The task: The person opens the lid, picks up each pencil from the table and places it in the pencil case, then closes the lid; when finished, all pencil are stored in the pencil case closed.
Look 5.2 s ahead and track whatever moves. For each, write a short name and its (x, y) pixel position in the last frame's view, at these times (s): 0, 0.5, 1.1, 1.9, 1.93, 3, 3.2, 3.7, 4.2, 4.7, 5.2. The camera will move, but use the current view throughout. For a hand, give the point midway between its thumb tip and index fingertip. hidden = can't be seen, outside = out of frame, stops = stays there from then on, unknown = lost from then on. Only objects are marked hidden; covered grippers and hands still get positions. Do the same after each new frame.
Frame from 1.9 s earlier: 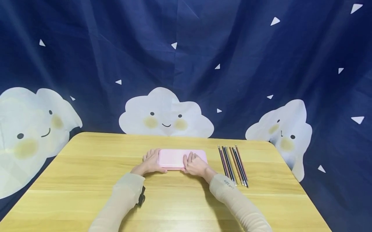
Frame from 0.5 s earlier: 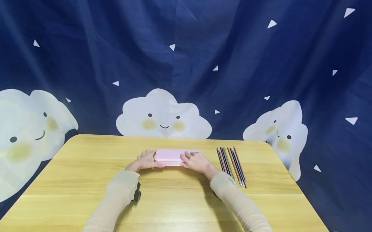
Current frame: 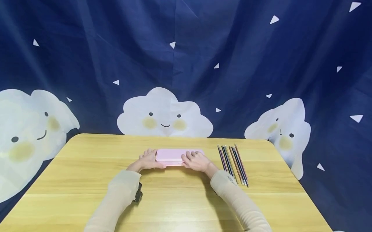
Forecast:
right hand: (182, 159) (182, 159) (180, 160) (184, 161) (184, 161) (183, 161) (183, 161) (182, 160) (183, 158) (185, 160) (198, 157)

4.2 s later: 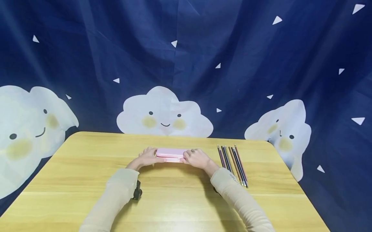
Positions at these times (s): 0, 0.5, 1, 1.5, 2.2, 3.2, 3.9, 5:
right hand: (183, 158) (185, 160) (198, 157) (198, 151) (198, 138) (203, 139) (200, 146) (202, 151)

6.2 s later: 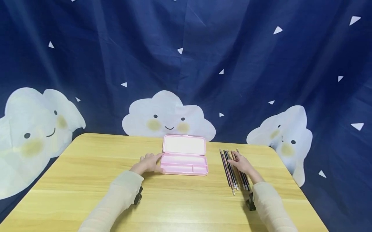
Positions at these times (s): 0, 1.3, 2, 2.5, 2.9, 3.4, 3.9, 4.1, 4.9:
red striped pencil: (244, 169) (243, 168) (244, 165) (241, 155) (233, 151) (224, 150) (212, 155) (209, 156) (191, 160)
right hand: (230, 156) (242, 164) (244, 163) (241, 154) (232, 151) (223, 151) (211, 155) (207, 158) (193, 162)

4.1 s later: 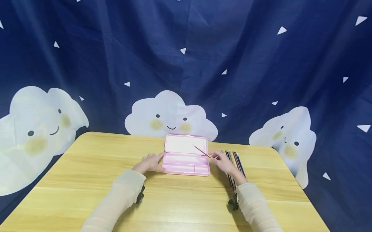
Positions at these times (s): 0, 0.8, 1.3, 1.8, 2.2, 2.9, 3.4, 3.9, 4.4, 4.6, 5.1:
red striped pencil: (210, 157) (193, 161) (189, 162) (187, 163) hidden hidden hidden hidden hidden hidden hidden
right hand: (209, 158) (195, 162) (189, 162) (187, 163) (186, 164) (209, 155) (228, 156) (238, 163) (242, 166) stops

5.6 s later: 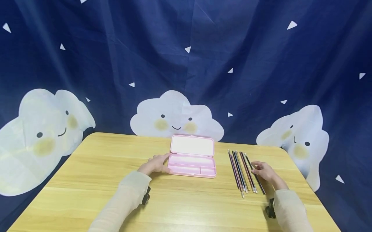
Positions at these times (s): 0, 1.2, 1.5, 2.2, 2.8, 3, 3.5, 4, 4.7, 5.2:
dark blue striped pencil: (255, 174) (251, 164) (242, 156) (229, 156) (220, 156) (214, 157) (204, 157) (195, 158) (191, 162) (190, 164)
right hand: (251, 168) (249, 161) (243, 156) (230, 156) (219, 156) (214, 157) (204, 159) (197, 161) (191, 163) (191, 163)

